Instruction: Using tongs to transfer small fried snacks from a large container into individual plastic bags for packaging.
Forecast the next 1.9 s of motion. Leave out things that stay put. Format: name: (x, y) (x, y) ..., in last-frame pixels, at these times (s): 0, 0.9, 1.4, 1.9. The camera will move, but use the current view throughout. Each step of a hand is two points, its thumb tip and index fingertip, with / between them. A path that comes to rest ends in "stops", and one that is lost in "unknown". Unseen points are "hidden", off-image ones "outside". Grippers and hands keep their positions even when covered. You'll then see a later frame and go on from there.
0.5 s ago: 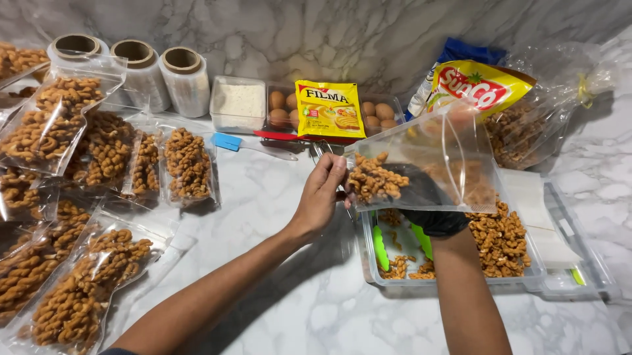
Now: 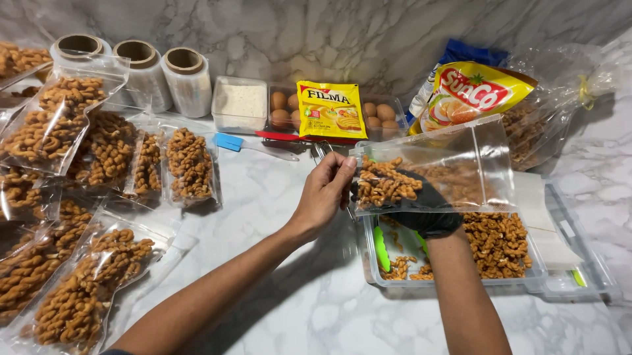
clear zip bag partly filled with fried snacks: (433, 172) (446, 179) (406, 153) (381, 149)
left hand: (352, 160)/(352, 178) (359, 157)/(358, 174) (331, 148)/(325, 162) (338, 167)/(316, 151)
right hand: (399, 164)/(377, 167) (447, 150)/(425, 155) (486, 136)/(484, 141) (434, 150)/(435, 149)

